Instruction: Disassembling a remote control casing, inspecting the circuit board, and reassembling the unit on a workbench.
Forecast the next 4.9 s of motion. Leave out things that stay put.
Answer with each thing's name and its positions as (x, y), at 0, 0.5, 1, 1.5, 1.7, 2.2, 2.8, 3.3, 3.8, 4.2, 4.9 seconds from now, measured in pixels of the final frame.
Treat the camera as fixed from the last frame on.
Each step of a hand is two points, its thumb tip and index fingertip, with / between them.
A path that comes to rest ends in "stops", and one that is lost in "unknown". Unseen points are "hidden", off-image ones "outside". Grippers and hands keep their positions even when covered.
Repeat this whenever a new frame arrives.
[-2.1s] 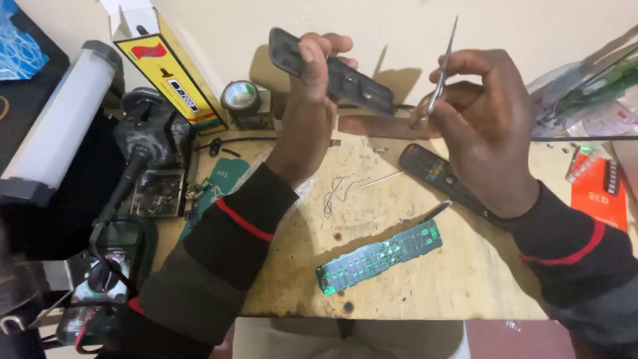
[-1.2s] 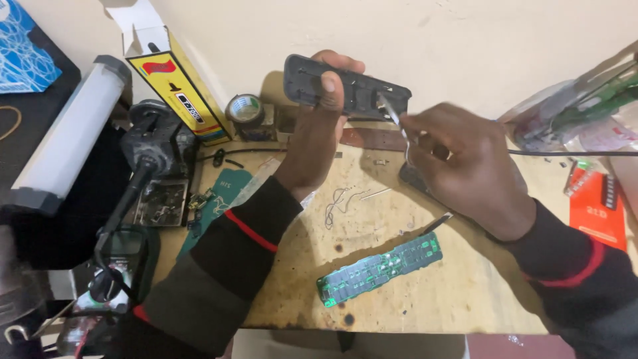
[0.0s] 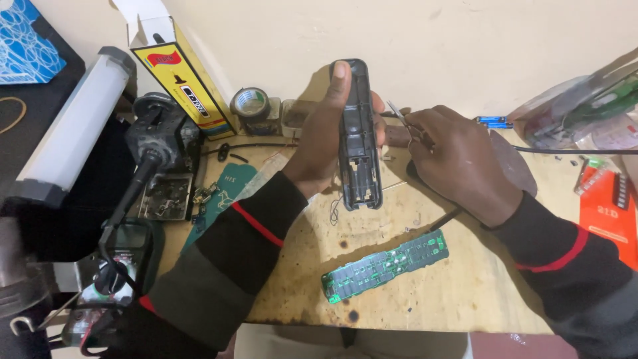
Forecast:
black remote back casing: (358, 135) (349, 123) (352, 124) (357, 130) (359, 129) (364, 134) stops
small metal scissors: (407, 126) (407, 155) (398, 172) (391, 178) (390, 177) (388, 181) stops
left hand: (337, 67)/(385, 116) (341, 72)/(373, 110) (348, 74)/(374, 113) (348, 79)/(379, 125) (350, 80)/(380, 124) (367, 81)/(387, 133) (364, 85)/(391, 138) (371, 84)/(393, 135) (376, 89)/(392, 140) (374, 85)/(393, 138) (368, 83)/(392, 134)
right hand: (421, 141)/(408, 121) (420, 166)/(408, 156) (415, 184)/(397, 182) (413, 187)/(393, 189) (409, 183)/(390, 183) (407, 188)/(390, 190) (402, 191)/(392, 205) (405, 191)/(385, 195) (400, 196)/(378, 197) stops

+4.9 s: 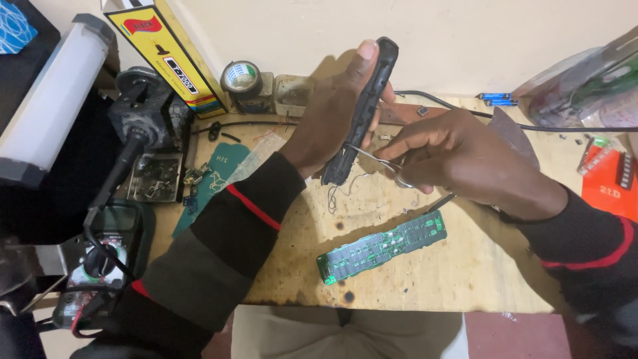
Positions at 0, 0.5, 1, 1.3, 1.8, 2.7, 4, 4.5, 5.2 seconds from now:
left hand: (364, 50)/(390, 109) (371, 54)/(393, 112) (371, 52)/(389, 113) (368, 53)/(391, 112) (369, 54)/(390, 113) (370, 53)/(393, 111) (378, 59)/(393, 112) (363, 49)/(394, 103) (385, 61)/(360, 112)

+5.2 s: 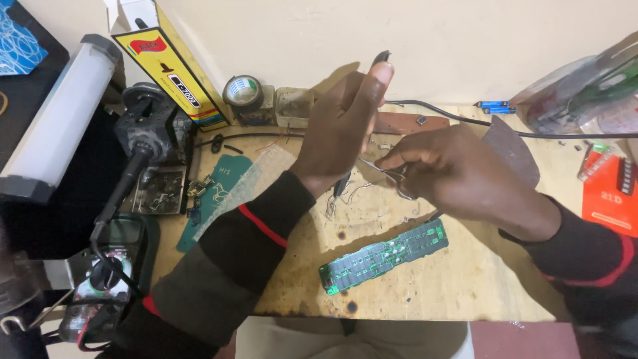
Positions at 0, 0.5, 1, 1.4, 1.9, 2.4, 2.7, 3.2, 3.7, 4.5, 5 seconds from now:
black remote back casing: (363, 130) (366, 124) (362, 111) (358, 110) (355, 108) (355, 110) (356, 109) (356, 110) (361, 115) (368, 120) (365, 119)
small metal scissors: (389, 176) (392, 171) (397, 155) (400, 149) (406, 143) (398, 140) (392, 148) (388, 163) (387, 163) (391, 170) (394, 166)
left hand: (383, 76)/(360, 124) (380, 76)/(387, 115) (353, 59)/(387, 74) (334, 53)/(389, 80) (323, 50)/(391, 74) (323, 49)/(393, 76) (329, 53)/(389, 76) (340, 55)/(382, 88) (353, 59)/(388, 101) (363, 67)/(394, 111) (349, 60)/(398, 109)
right hand: (404, 181)/(377, 172) (409, 173)/(383, 165) (425, 157)/(393, 154) (419, 158)/(398, 148) (413, 140)/(400, 143) (403, 159)/(392, 136) (404, 167)/(391, 149) (405, 173)/(387, 165) (408, 171)/(388, 165) (409, 173)/(387, 169) (420, 168)/(392, 167)

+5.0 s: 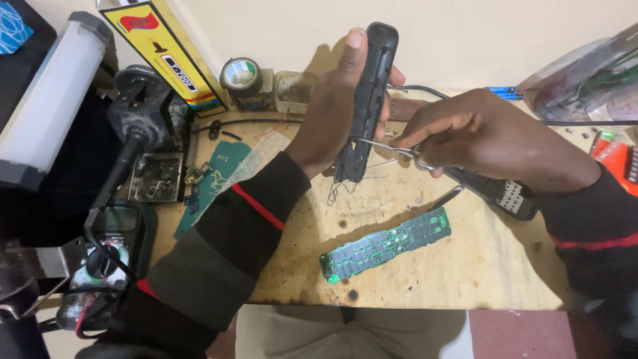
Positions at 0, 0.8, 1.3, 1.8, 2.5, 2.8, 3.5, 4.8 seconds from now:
black remote back casing: (368, 103) (347, 82) (345, 82) (348, 84) (358, 91) (366, 99) (370, 104) (373, 112)
small metal scissors: (399, 151) (429, 90) (389, 97) (391, 90) stops
small metal battery contact: hidden (388, 133) (388, 133) (388, 129) (387, 122) (384, 130) (383, 122) (369, 141)
left hand: (352, 38)/(402, 93) (308, 30)/(374, 54) (302, 27)/(372, 52) (309, 27)/(375, 55) (323, 31)/(384, 61) (331, 36)/(391, 70) (341, 37)/(393, 80) (359, 47)/(364, 97)
right hand: (424, 154)/(394, 153) (440, 89)/(430, 97) (386, 107)/(386, 102) (391, 125)/(401, 136) (394, 126)/(382, 115) (392, 125)/(379, 125) (398, 125)/(381, 117) (379, 145)/(373, 140)

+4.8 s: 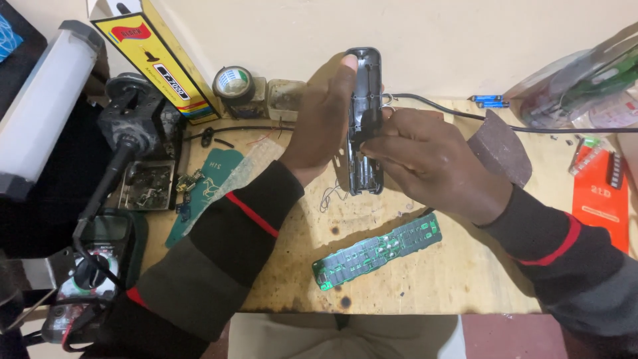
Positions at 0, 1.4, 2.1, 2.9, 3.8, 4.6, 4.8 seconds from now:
black remote back casing: (365, 121) (360, 128) (365, 118) (376, 91) stops
left hand: (350, 58)/(356, 106) (350, 67)/(337, 106) (344, 61)/(334, 112) (382, 121)/(367, 133) (370, 126)/(359, 142) (373, 128)/(350, 133) (375, 130)/(369, 131)
right hand: (371, 153)/(365, 148) (376, 147)/(357, 158) (390, 130)/(381, 119) (390, 118)/(393, 100) (384, 124)/(388, 108) (393, 118)/(391, 115) (382, 129)/(387, 128)

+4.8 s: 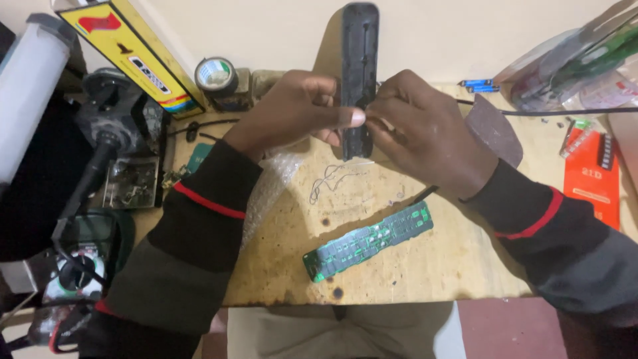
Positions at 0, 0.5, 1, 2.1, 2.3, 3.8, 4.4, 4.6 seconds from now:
black remote back casing: (358, 81) (341, 51) (313, 42) (311, 45) (303, 45) (312, 59) (308, 63) (308, 62)
small metal scissors: (365, 90) (365, 90) (361, 91) (359, 94) (355, 97) (369, 102) (352, 124) (354, 126)
left hand: (360, 119)/(355, 120) (339, 70)/(338, 80) (316, 59)/(324, 42) (330, 74)/(335, 48) (323, 69)/(329, 40) (346, 73)/(347, 61) (315, 32)/(346, 53) (317, 33)/(346, 53)
right hand: (368, 117)/(372, 116) (366, 139)/(380, 147) (379, 101)/(376, 87) (364, 101)/(371, 101) (369, 99)/(377, 105) (389, 110)/(367, 87) (367, 136)/(355, 117) (369, 136)/(357, 122)

